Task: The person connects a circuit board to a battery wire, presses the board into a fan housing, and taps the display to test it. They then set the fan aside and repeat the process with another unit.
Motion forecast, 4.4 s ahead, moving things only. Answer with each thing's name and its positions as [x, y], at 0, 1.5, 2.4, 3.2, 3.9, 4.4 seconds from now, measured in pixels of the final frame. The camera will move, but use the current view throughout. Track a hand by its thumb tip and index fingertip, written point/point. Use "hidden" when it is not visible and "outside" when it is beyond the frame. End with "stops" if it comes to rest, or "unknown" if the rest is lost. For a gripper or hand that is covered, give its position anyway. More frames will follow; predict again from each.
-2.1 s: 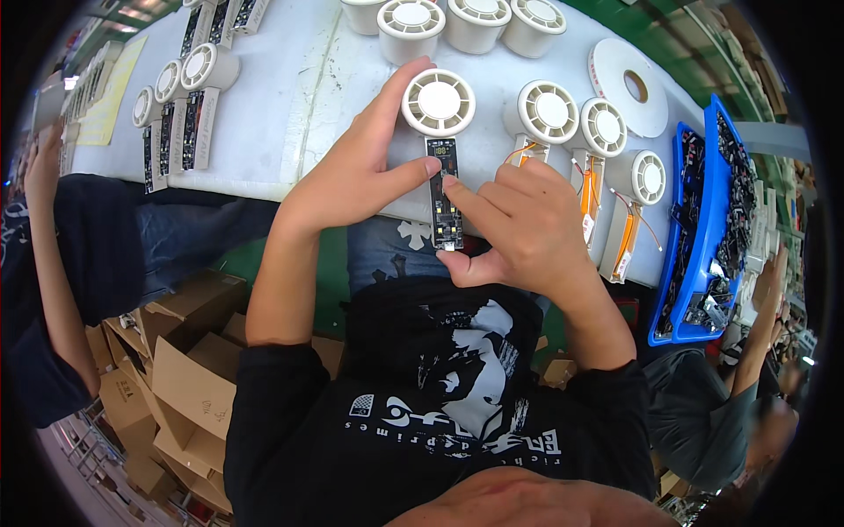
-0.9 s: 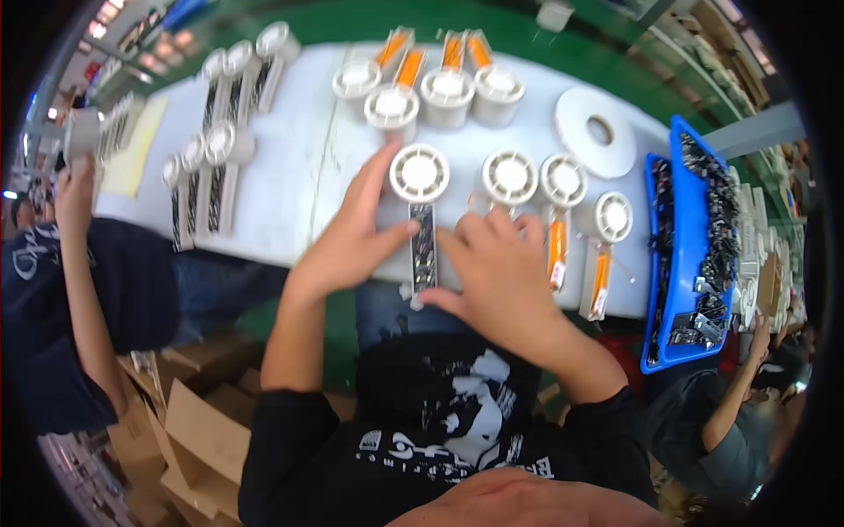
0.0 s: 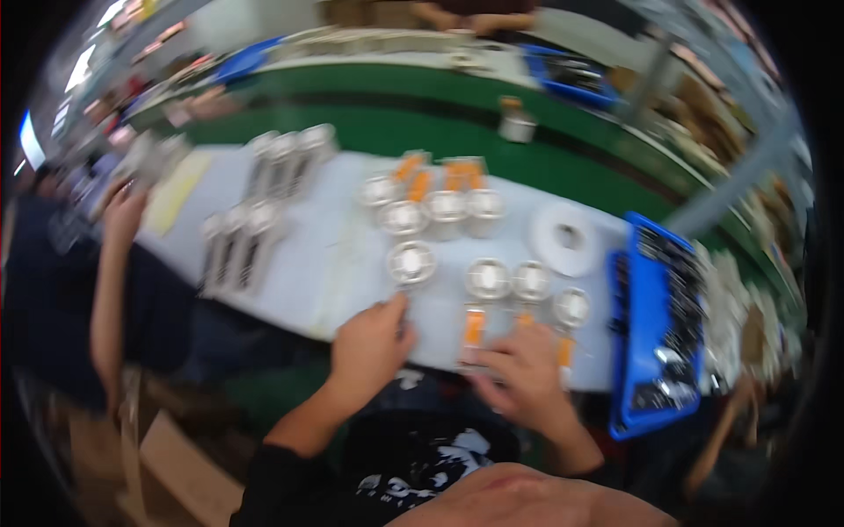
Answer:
white handheld fan: [409, 281] [314, 223] stops
white handheld fan: [481, 300] [481, 300] [467, 304] [461, 294] stops
black circuit board: hidden hidden [675, 364] [406, 323] [424, 331] [427, 335]
left hand: [408, 325]/[400, 306] [459, 281]/[474, 244] [466, 308]/[477, 265] [411, 313]/[433, 302] [422, 309]/[453, 315] [432, 314]/[452, 310]
right hand: [478, 377]/[478, 358] [650, 363]/[660, 334] [674, 354]/[677, 339] [474, 375]/[477, 358] [459, 317]/[460, 302] [456, 318]/[456, 300]

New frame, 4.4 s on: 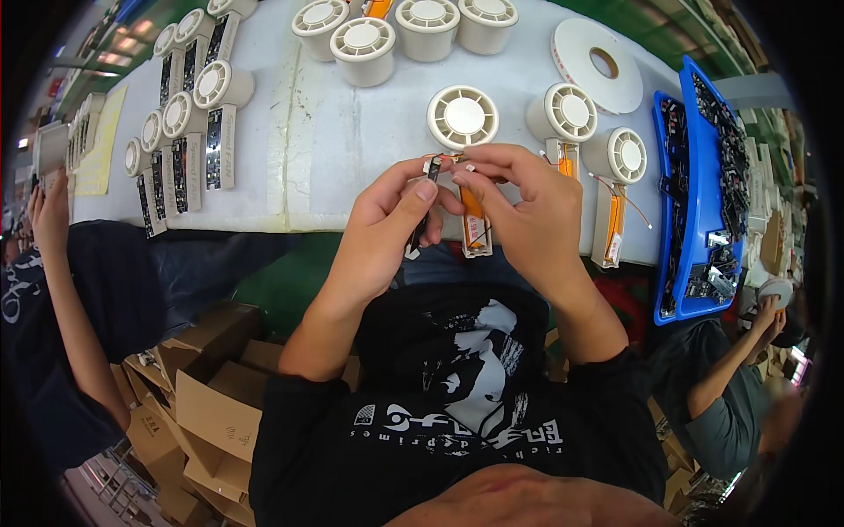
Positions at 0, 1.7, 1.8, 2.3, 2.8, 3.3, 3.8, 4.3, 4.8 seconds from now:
black circuit board: [423, 207] [428, 198] [428, 199] [425, 190] [419, 174] [414, 187] [423, 182] [423, 195] [427, 204]
left hand: [425, 178]/[452, 165] [425, 211]/[441, 186] [422, 212]/[440, 187] [438, 206]/[439, 163] [425, 192]/[445, 153] [428, 201]/[433, 171] [430, 192]/[434, 160] [427, 205]/[435, 179] [436, 226]/[446, 186]
right hand: [462, 177]/[458, 151] [463, 186]/[450, 162] [462, 189]/[449, 166] [464, 164]/[441, 142] [460, 177]/[457, 152] [470, 179]/[471, 149] [461, 172]/[456, 152] [457, 186]/[447, 165] [469, 201]/[462, 166]

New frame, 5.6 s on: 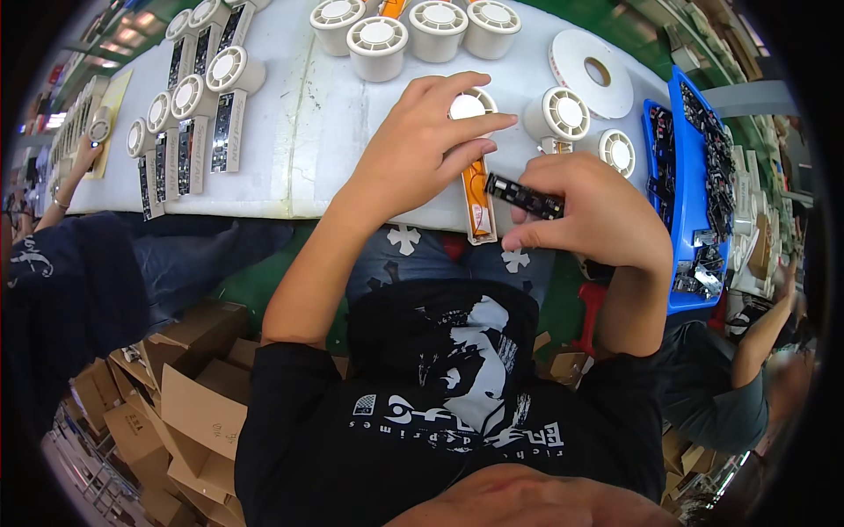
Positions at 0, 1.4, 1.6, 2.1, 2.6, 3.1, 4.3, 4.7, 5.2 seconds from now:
white handheld fan: [473, 142] [468, 141] [466, 141] [474, 143] [463, 138] [413, 140] [253, 122] stops
white handheld fan: [558, 138] [558, 138] [558, 138] [558, 138] [558, 138] [558, 138] [535, 139] [484, 155] [490, 143]
black circuit board: [525, 198] [515, 203] [494, 190] [482, 194] [473, 190] [405, 158] [246, 166] stops
black circuit board: hidden hidden hidden hidden hidden hidden [700, 241] [706, 233] [434, 200]
left hand: [477, 143]/[506, 120] [448, 192]/[491, 144] [452, 141]/[426, 59] [468, 168]/[456, 70] [474, 204]/[499, 134] [415, 215]/[467, 158] [538, 137]/[564, 98] [475, 150]/[495, 107] [445, 177]/[471, 169]
right hand: [518, 213]/[523, 198] [496, 207]/[516, 177] [479, 201]/[498, 167] [486, 244]/[487, 176] [512, 207]/[508, 173] [670, 387]/[632, 347] [709, 255]/[714, 237] [708, 240]/[708, 226] [511, 246]/[515, 221]

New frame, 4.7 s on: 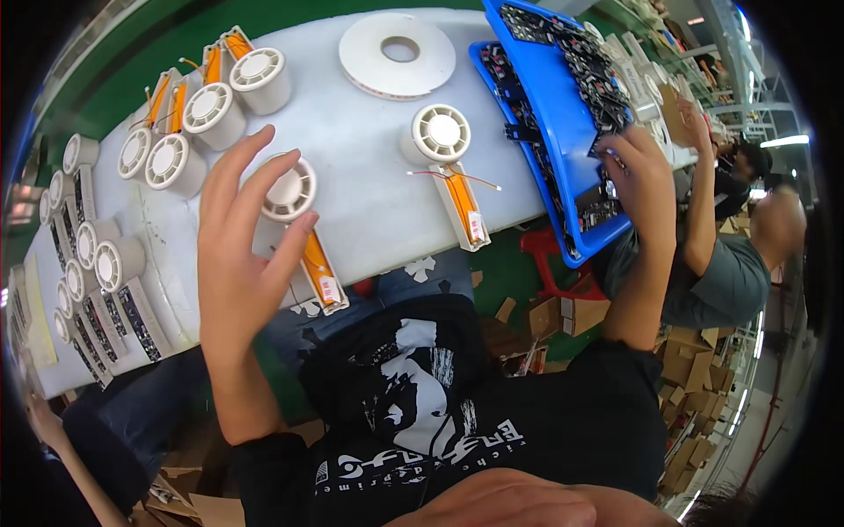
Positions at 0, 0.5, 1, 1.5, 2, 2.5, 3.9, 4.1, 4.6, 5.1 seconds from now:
black circuit board: [607, 148] [269, 293] [256, 290] [267, 279] [279, 276] [279, 288] [276, 273] [275, 271] [277, 267] [282, 293]
left hand: [294, 214]/[286, 164] [264, 269]/[288, 244] [228, 265]/[263, 232] [259, 254]/[264, 218] [268, 259]/[270, 219] [279, 278]/[284, 242] [267, 252]/[277, 221] [265, 253]/[274, 220] [276, 255]/[274, 220] [286, 275]/[295, 247]
right hand: [612, 154]/[606, 140] [374, 286]/[350, 273] [304, 258]/[296, 241] [300, 243]/[283, 230] [302, 235]/[295, 228] [303, 252]/[285, 239] [299, 222]/[286, 207] [301, 229]/[277, 219] [300, 233]/[278, 221] [310, 257]/[288, 245]

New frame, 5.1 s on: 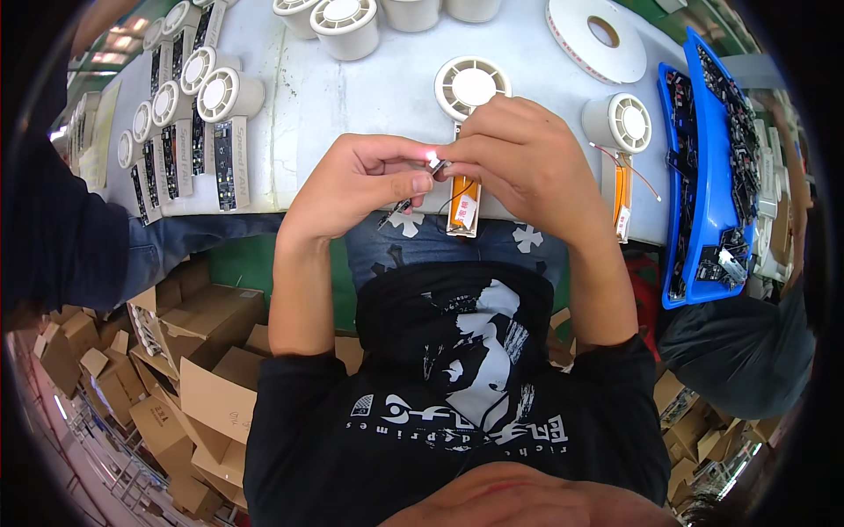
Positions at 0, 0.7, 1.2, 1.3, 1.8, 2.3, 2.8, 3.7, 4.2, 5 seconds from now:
white handheld fan: [467, 115] [467, 115] [479, 122] [474, 123] [479, 127] [470, 118] [472, 128] [480, 128] [465, 105] [277, 112]
black circuit board: [409, 195] [461, 225] [533, 183] [522, 194] [540, 168] [504, 197] [523, 194] [493, 183] [446, 164] [276, 153]
left hand: [424, 179]/[442, 157] [456, 216]/[466, 152] [489, 129]/[529, 91] [480, 130]/[514, 92] [482, 146]/[513, 87] [461, 151]/[502, 123] [457, 175]/[501, 141] [472, 159]/[452, 54] [447, 132]/[439, 42] [301, 158]/[253, 117]
right hand: [459, 173]/[447, 149] [494, 213]/[498, 167] [539, 191]/[535, 164] [531, 194]/[533, 176] [518, 173]/[541, 151] [488, 206]/[512, 181] [505, 217]/[520, 176] [482, 205]/[499, 156] [437, 215]/[446, 132] [573, 222]/[565, 212]

